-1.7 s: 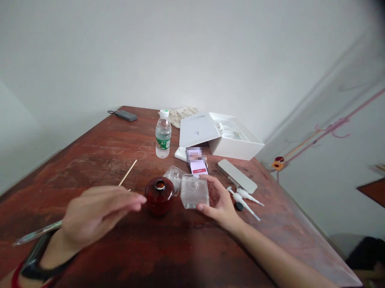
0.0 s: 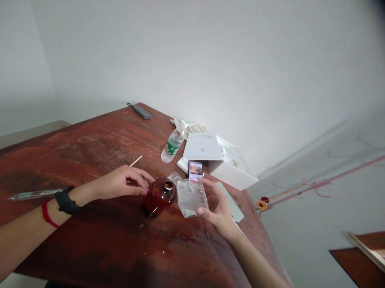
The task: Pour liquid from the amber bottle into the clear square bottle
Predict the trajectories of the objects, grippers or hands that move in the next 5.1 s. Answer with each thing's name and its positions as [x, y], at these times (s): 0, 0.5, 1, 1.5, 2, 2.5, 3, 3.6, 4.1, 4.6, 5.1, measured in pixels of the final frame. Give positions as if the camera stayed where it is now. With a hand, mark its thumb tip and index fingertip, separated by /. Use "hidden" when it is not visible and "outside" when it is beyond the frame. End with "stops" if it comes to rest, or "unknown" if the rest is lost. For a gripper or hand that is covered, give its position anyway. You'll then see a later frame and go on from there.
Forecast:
clear square bottle: [192, 198] [192, 196] [199, 198] [206, 204] [211, 209] [215, 211] [219, 212] [222, 211] [224, 215] stops
round amber bottle: [159, 198] [161, 198] [166, 201] [175, 206] [180, 206] [185, 210] [189, 208] [191, 211] [192, 214] stops
left hand: [148, 193]/[146, 197] [151, 196]/[150, 199] [154, 208]/[153, 212] [163, 217]/[160, 223] [165, 224]/[167, 232] [178, 240]/[181, 247] [180, 236]/[184, 244] [183, 240]/[188, 248] [184, 244]/[187, 253] [182, 248]/[184, 255] [184, 250]/[184, 258]
right hand: [196, 209]/[197, 183] [195, 208]/[197, 179] [198, 213]/[200, 180] [205, 220]/[209, 187] [211, 229]/[213, 191] [216, 232]/[219, 193] [221, 230]/[219, 192] [222, 230]/[220, 190] [223, 234]/[222, 196] stops

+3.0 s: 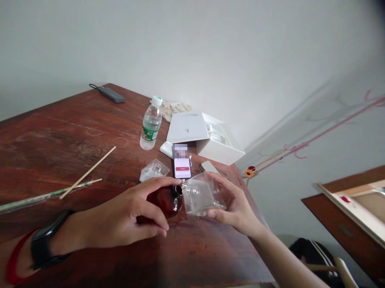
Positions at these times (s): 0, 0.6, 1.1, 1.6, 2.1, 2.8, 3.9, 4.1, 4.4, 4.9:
clear square bottle: [202, 196] [206, 195] [208, 199] stops
left hand: [160, 230]/[164, 238] [165, 232]/[170, 240] [166, 237]/[169, 246] [164, 241]/[166, 248] [165, 244]/[166, 252] [165, 244]/[166, 252] [163, 242]/[167, 251] [164, 242]/[168, 251] [164, 241]/[168, 251] [164, 244]/[168, 251]
right hand: [204, 215]/[202, 175] [205, 216]/[203, 172] [208, 218]/[205, 179] [208, 221]/[201, 179] stops

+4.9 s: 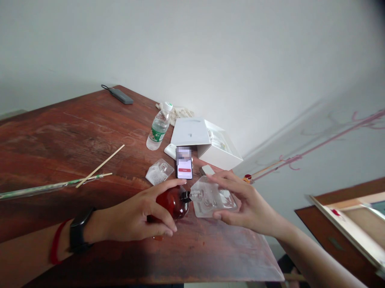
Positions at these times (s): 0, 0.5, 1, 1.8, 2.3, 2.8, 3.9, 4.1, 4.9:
left hand: [169, 234]/[173, 240] [168, 232]/[172, 237] [165, 231]/[168, 239] [164, 233]/[165, 243] stops

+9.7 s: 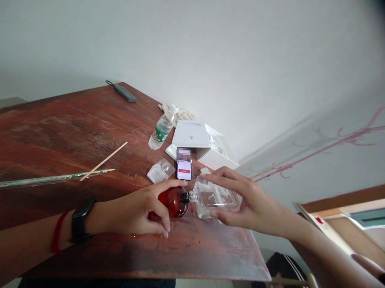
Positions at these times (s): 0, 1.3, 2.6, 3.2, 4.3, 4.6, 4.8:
clear square bottle: [214, 197] [214, 195] [210, 191] [209, 191] [205, 190] stops
right hand: [211, 213]/[198, 179] [209, 212]/[194, 177] [205, 207]/[185, 167] [204, 206]/[187, 174] [201, 204]/[182, 175] stops

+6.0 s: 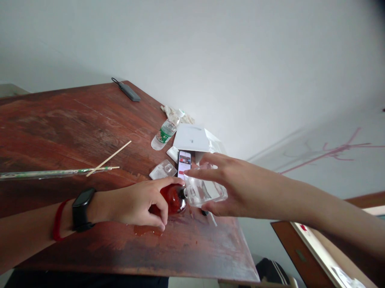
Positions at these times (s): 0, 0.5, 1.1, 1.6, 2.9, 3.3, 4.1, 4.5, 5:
clear square bottle: [205, 189] [207, 190] [204, 191] [197, 193] [190, 191] [186, 190] [183, 189] stops
round amber bottle: [171, 198] [173, 199] [171, 197] [169, 193] [163, 192] stops
left hand: [162, 229]/[165, 234] [162, 228]/[164, 234] [159, 221]/[164, 230] [158, 214]/[160, 219] [143, 163]/[130, 162] [158, 162]/[143, 162] [153, 164]/[141, 161] [153, 153]/[143, 151] [156, 143]/[148, 144]
right hand: [203, 204]/[178, 177] [205, 205]/[186, 174] [201, 208]/[199, 167] [202, 205]/[198, 180] [196, 203]/[191, 186] [189, 203]/[189, 184] [179, 201]/[187, 182] stops

